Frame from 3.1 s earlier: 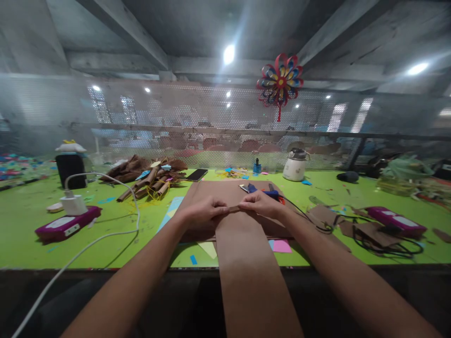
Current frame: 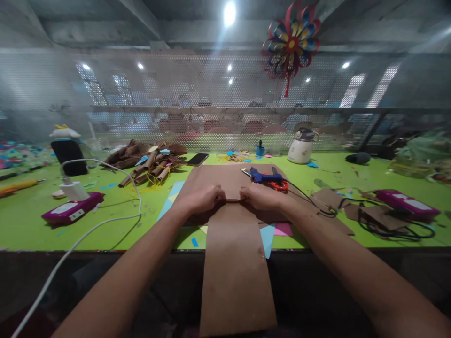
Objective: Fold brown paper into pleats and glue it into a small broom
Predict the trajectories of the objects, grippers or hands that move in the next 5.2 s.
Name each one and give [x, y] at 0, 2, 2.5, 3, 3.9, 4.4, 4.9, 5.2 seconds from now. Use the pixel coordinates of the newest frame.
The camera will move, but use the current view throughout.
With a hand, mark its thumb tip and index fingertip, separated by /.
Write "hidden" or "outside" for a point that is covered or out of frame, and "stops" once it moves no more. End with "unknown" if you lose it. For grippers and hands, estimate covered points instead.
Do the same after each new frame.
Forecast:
long brown paper strip: [236, 261] [232, 238] [233, 245] [224, 252] [237, 256] [233, 254] [232, 253] [229, 249]
right hand: [250, 203]/[246, 204] [230, 197]/[232, 199] [234, 196]/[237, 203] [234, 199]/[236, 205] [234, 202]/[240, 207] [238, 200]/[241, 206] [241, 201]/[240, 204] [244, 201]/[242, 204]

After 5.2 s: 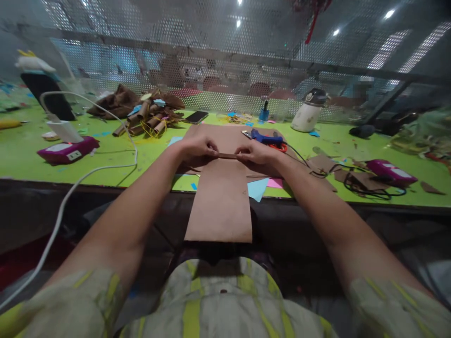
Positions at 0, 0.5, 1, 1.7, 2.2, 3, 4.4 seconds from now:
long brown paper strip: [221, 197] [224, 198] [223, 199] [224, 201] [224, 202] [224, 205] [232, 200]
left hand: [219, 155]/[217, 156] [215, 157]/[214, 157] [210, 157]/[211, 158] [216, 158]/[215, 158] [211, 157]/[211, 158] [222, 159]/[218, 161] [222, 128]/[224, 142]
right hand: [239, 157]/[237, 161] [240, 158]/[239, 160] [239, 158]/[238, 160] [236, 158]/[239, 161] [234, 159]/[237, 159] [230, 159]/[233, 161] [227, 159]/[232, 162]

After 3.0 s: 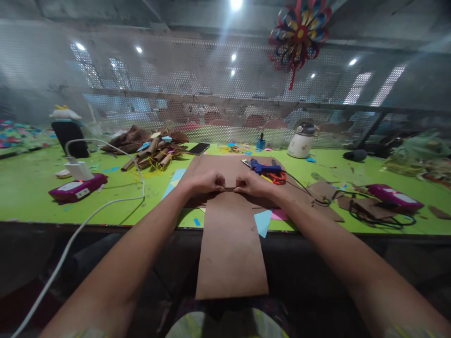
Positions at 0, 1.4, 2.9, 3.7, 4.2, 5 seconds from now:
long brown paper strip: [231, 241] [239, 237] [238, 227] [230, 238] [230, 238] [234, 245]
left hand: [227, 192]/[223, 193] [226, 164]/[229, 175] [229, 192]/[229, 193] [225, 191]/[226, 193] unknown
right hand: [235, 191]/[238, 191] [233, 193]/[237, 195] [243, 191]/[241, 194] [236, 192]/[235, 193] [244, 194]/[242, 193] [239, 193]/[240, 192]

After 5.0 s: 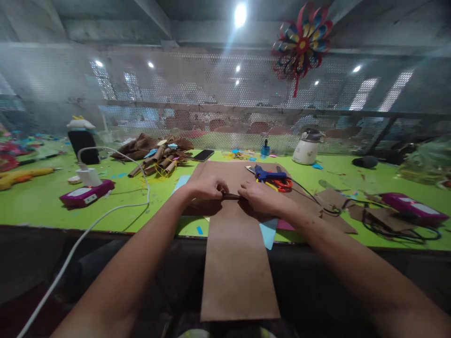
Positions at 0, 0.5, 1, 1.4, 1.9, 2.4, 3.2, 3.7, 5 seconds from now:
long brown paper strip: [237, 255] [249, 247] [243, 252] [246, 254] [253, 253] [258, 251] [263, 241] [265, 231] [238, 246]
left hand: [220, 198]/[227, 199] [233, 186]/[233, 194] [237, 191]/[236, 198] [238, 196]/[236, 200] [238, 196]/[235, 200] [235, 197]/[227, 202] [235, 190]/[223, 197] [236, 184]/[227, 195] [232, 196]/[232, 197]
right hand: [243, 200]/[244, 199] [244, 186]/[241, 190] [241, 188]/[244, 198] [240, 190]/[251, 199] [238, 192]/[246, 200] [243, 190]/[255, 197] [252, 177]/[263, 185] [252, 180]/[240, 174] [241, 195]/[240, 198]

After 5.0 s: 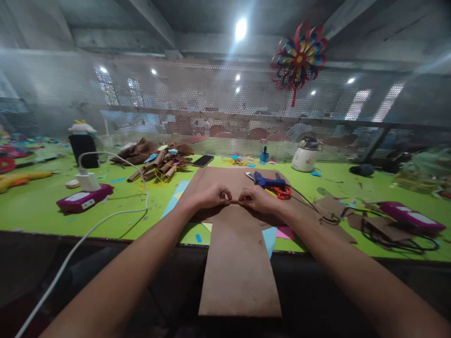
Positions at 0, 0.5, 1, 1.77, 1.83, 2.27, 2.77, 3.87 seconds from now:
right hand: [241, 203]/[240, 205] [239, 203]/[239, 205] [251, 205]/[249, 206] [246, 195]/[244, 198] [245, 194]/[243, 197] [245, 194]/[241, 197] [241, 192]/[252, 205] [240, 196]/[251, 204]

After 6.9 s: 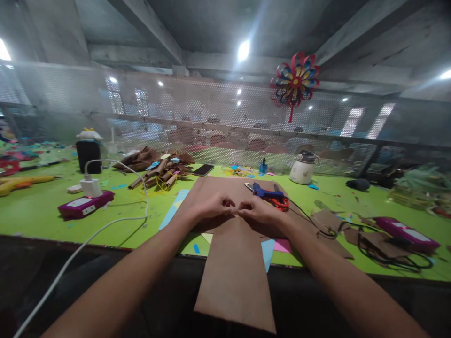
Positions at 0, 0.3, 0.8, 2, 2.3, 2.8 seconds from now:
left hand: [238, 213]/[237, 214] [235, 213]/[233, 213] [234, 212]/[231, 215] [229, 214]/[226, 215] stops

